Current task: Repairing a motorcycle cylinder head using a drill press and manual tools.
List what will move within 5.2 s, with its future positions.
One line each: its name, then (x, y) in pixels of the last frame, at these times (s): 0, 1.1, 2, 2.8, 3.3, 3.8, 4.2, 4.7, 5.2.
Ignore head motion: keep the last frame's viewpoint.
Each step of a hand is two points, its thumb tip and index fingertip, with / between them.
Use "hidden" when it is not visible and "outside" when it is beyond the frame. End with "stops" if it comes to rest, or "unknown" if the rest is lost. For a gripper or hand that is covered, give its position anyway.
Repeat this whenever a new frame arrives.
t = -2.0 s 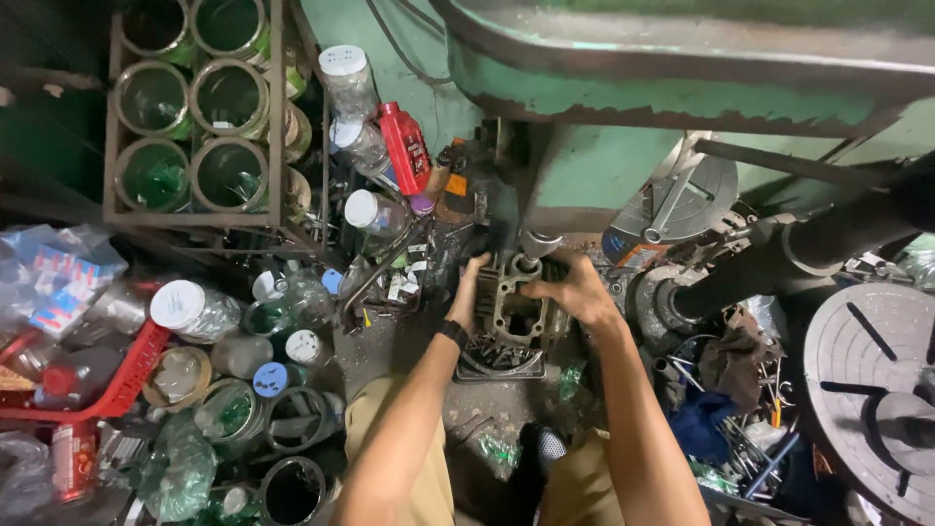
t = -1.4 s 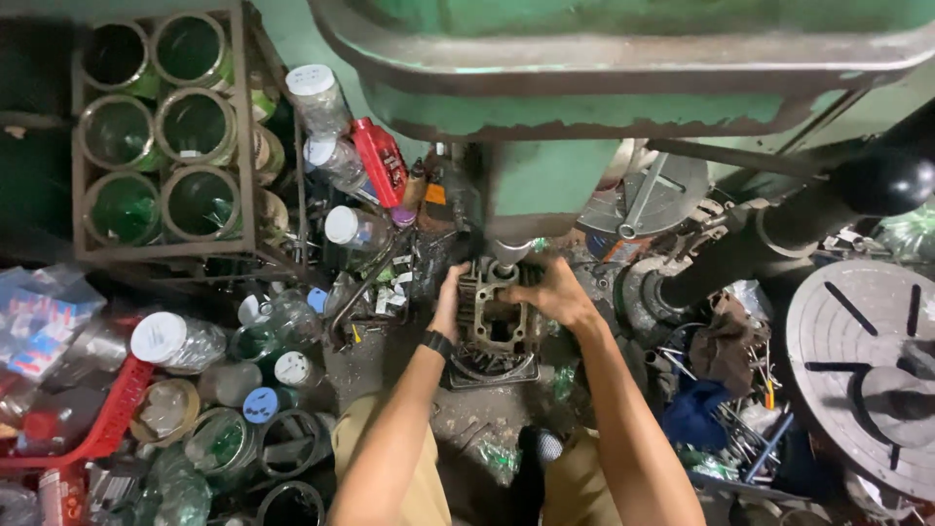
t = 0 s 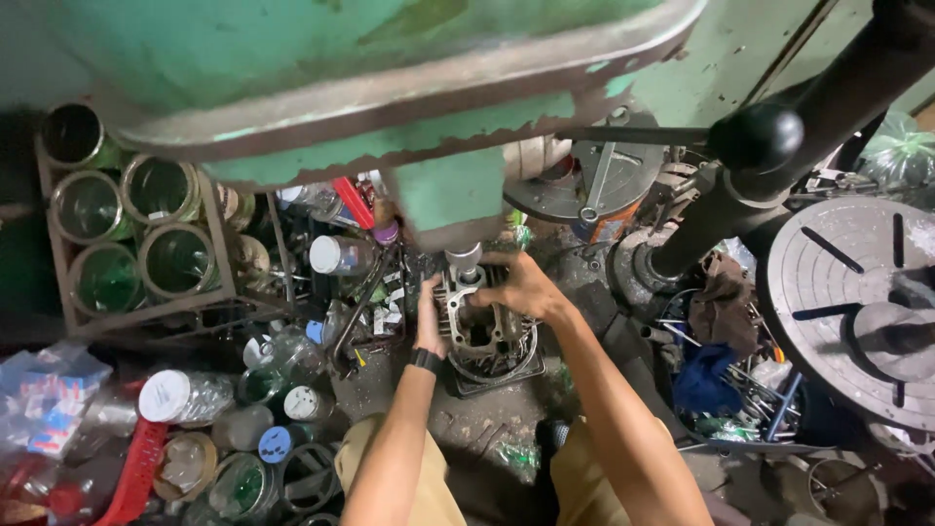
left hand: (436, 276)/(456, 277) (558, 197)/(563, 184) (397, 206)/(417, 193) (420, 257)/(459, 261) (422, 264)/(448, 260) (424, 265)/(453, 258) (428, 264)/(457, 261) (423, 264)/(448, 259) (425, 265)/(449, 257)

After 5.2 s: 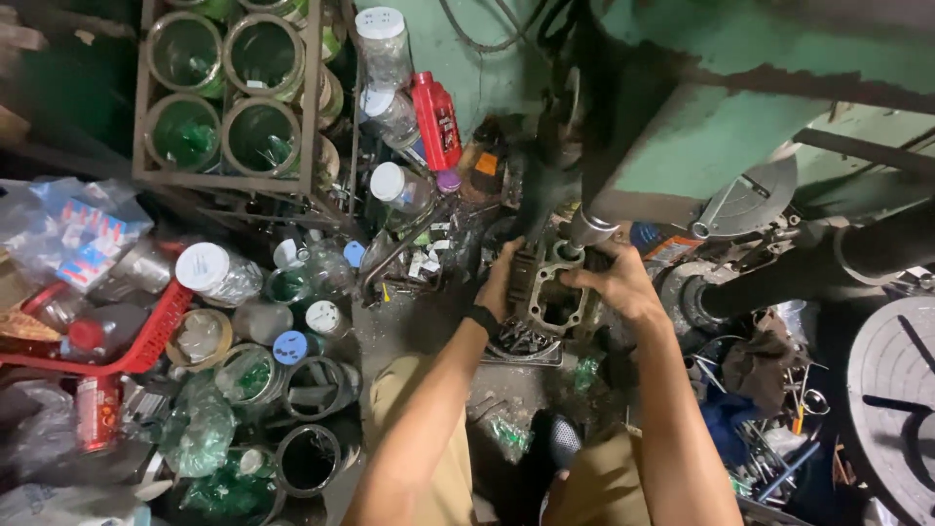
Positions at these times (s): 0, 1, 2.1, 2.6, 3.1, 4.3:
left hand: (509, 241)/(530, 239) (516, 241)/(542, 249) (513, 244)/(536, 257) (514, 244)/(540, 259) (513, 243)/(540, 256) (507, 243)/(526, 253)

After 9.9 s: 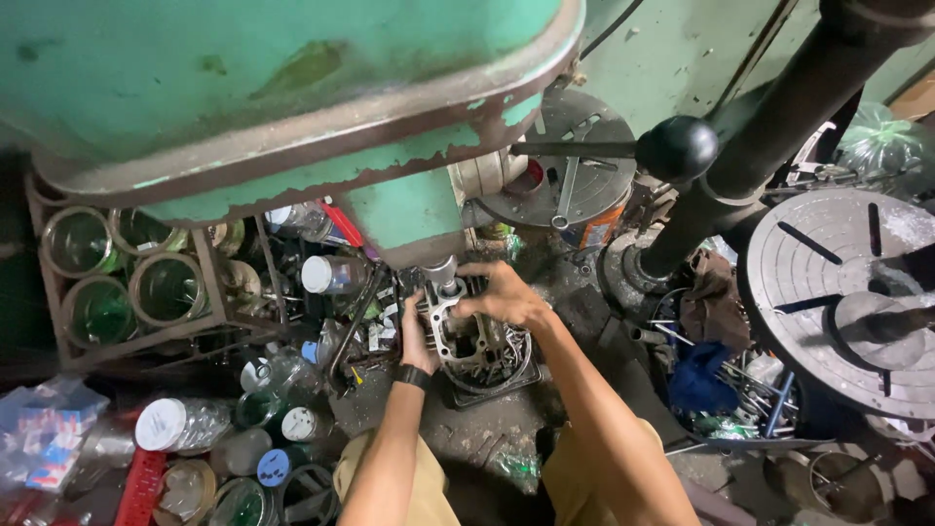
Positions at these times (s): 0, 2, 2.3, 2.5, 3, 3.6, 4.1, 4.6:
left hand: (416, 290)/(441, 290) (511, 192)/(505, 180) (360, 227)/(381, 216) (375, 276)/(405, 261) (412, 283)/(455, 285) (414, 285)/(448, 280) (420, 283)/(453, 283) (418, 285)/(451, 287)
right hand: (457, 316)/(456, 271) (476, 312)/(465, 268) (465, 310)/(457, 268) (463, 310)/(457, 268) stops

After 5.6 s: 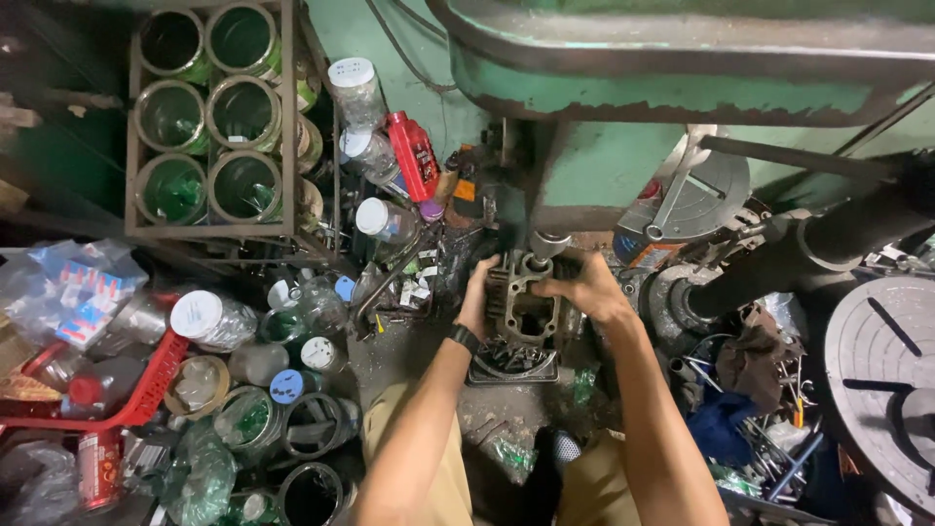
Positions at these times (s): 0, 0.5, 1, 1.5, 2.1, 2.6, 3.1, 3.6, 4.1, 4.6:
left hand: (493, 257)/(519, 268) (491, 257)/(519, 266) (493, 256)/(519, 268) (492, 255)/(517, 264) (484, 258)/(503, 257) (492, 257)/(519, 266) (492, 256)/(520, 267) (490, 257)/(517, 264) (497, 249)/(523, 258) (490, 243)/(521, 249)

